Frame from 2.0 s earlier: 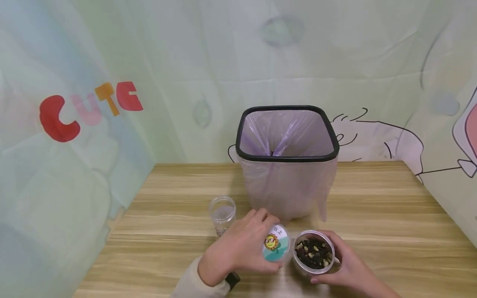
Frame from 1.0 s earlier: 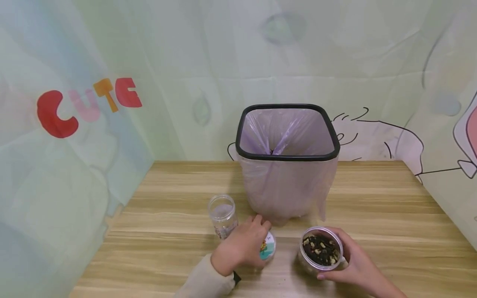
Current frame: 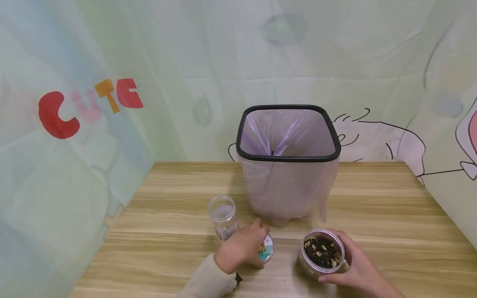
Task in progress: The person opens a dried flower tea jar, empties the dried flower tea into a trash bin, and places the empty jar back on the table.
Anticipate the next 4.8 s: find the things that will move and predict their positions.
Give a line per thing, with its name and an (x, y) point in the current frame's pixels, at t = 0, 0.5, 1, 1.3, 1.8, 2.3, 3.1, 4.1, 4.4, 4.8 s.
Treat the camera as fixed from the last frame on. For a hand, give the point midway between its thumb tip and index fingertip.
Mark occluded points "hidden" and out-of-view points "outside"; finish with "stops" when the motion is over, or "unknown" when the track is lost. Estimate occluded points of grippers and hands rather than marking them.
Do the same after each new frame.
wide clear plastic tea jar: (321, 254) (323, 254) (326, 253) (326, 253) (327, 254) (328, 253) (327, 253) (327, 253) (327, 253) (332, 250)
dried flower tea: (323, 252) (324, 251) (327, 251) (328, 250) (329, 251) (329, 251) (328, 250) (328, 251) (329, 250) (334, 247)
left hand: (256, 249) (261, 249) (277, 246) (282, 239) (257, 197) (232, 158) (244, 138) stops
right hand: (310, 252) (312, 251) (314, 251) (315, 251) (316, 250) (316, 250) (316, 250) (316, 250) (316, 250) (321, 247)

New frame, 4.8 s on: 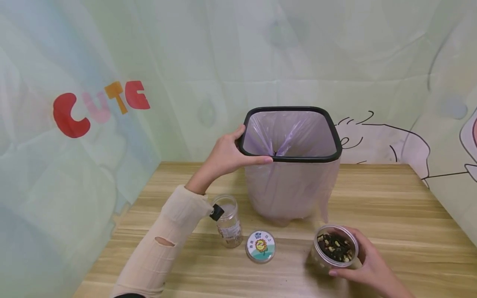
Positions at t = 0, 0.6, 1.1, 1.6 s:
wide clear plastic tea jar: (334, 250) (357, 228) (370, 204) (384, 167)
dried flower tea: (335, 248) (358, 224) (372, 201) (386, 165)
right hand: (322, 247) (343, 225) (355, 202) (367, 167)

